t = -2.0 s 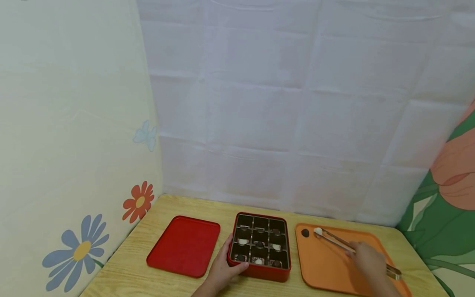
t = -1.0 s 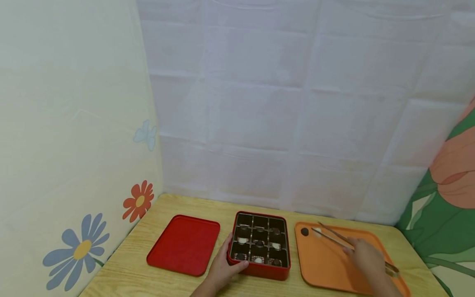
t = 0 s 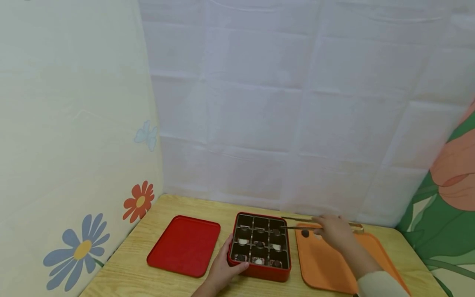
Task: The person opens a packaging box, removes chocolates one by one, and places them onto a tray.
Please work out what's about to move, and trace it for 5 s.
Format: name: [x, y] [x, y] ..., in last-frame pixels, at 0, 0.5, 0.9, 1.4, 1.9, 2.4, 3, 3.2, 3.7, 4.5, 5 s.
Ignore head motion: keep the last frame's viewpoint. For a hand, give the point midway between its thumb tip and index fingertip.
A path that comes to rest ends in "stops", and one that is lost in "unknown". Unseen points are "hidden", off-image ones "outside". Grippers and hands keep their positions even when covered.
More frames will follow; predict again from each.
metal tongs: [319, 224] [309, 219] [302, 217] [298, 215] [301, 217] [310, 223] [315, 227] [322, 229] [341, 237] [368, 253] [371, 253]
brown square chocolate: [276, 232] [276, 232] [276, 232] [276, 232] [276, 230] [276, 227] [278, 223] [283, 222] [301, 222] [329, 233] [334, 236]
right hand: [304, 228] [295, 226] [293, 225] [289, 221] [292, 225] [295, 228] [302, 230] [307, 232] [323, 238] [350, 255] [356, 256]

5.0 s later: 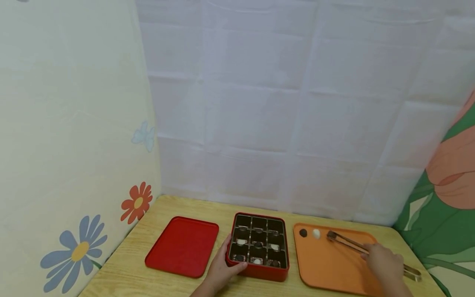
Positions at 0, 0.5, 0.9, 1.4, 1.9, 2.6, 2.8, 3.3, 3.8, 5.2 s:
metal tongs: [369, 252] [367, 254] [369, 255] [362, 245] [342, 235] [305, 231] [296, 229] [279, 230] [269, 228] [261, 227]
right hand: [353, 255] [352, 255] [352, 256] [343, 244] [324, 234] [290, 231] [281, 231] [266, 232] [259, 233] [251, 231]

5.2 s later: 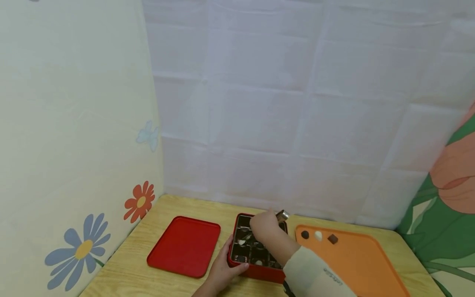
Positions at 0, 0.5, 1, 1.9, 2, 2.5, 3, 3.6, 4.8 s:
metal tongs: [263, 228] [270, 232] [273, 234] [300, 237] [306, 241] [328, 252] [338, 264] [344, 274] [344, 266]
white heart-shaped chocolate: [241, 242] [242, 240] [243, 237] [262, 224] [268, 225] [291, 229] [302, 238] [307, 247] [309, 250]
right hand: [253, 232] [261, 240] [262, 240] [287, 239] [292, 241] [314, 254] [324, 263] [329, 275] [328, 265]

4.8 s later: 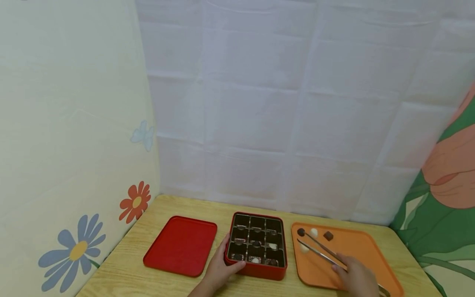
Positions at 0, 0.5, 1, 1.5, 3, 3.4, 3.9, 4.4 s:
metal tongs: [340, 262] [323, 243] [305, 231] [294, 231] [277, 226] [278, 227] [285, 231] [293, 236]
dark square chocolate: [256, 244] [256, 244] [256, 244] [256, 244] [256, 243] [256, 242] [256, 239] [256, 233]
right hand: [324, 262] [306, 245] [289, 234] [281, 234] [269, 235] [270, 236] [274, 239] [280, 240]

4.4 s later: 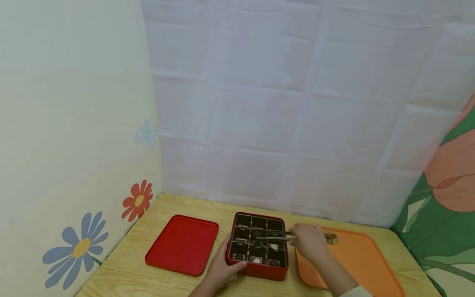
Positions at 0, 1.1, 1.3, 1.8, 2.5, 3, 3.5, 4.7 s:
metal tongs: [295, 237] [342, 259] [351, 264] [361, 271] [361, 273] [360, 273] [357, 266] [318, 240]
dark square chocolate: [258, 233] [301, 235] [310, 240] [323, 248] [322, 251] stops
right hand: [281, 240] [325, 258] [333, 264] [347, 276] [348, 278] [348, 278] [341, 266] [301, 244]

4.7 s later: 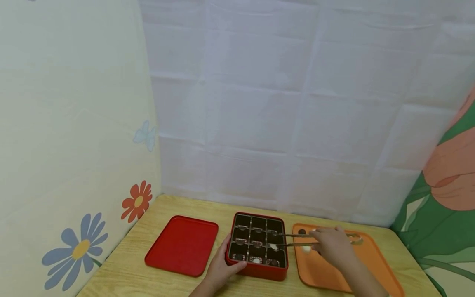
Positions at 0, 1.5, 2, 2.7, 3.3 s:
metal tongs: [318, 240] [298, 233] [302, 234] [308, 240] [317, 244]
white angular chocolate: [273, 247] [274, 246] [273, 244] [272, 242] [276, 237]
right hand: [301, 244] [291, 238] [290, 242] [293, 247] [301, 247]

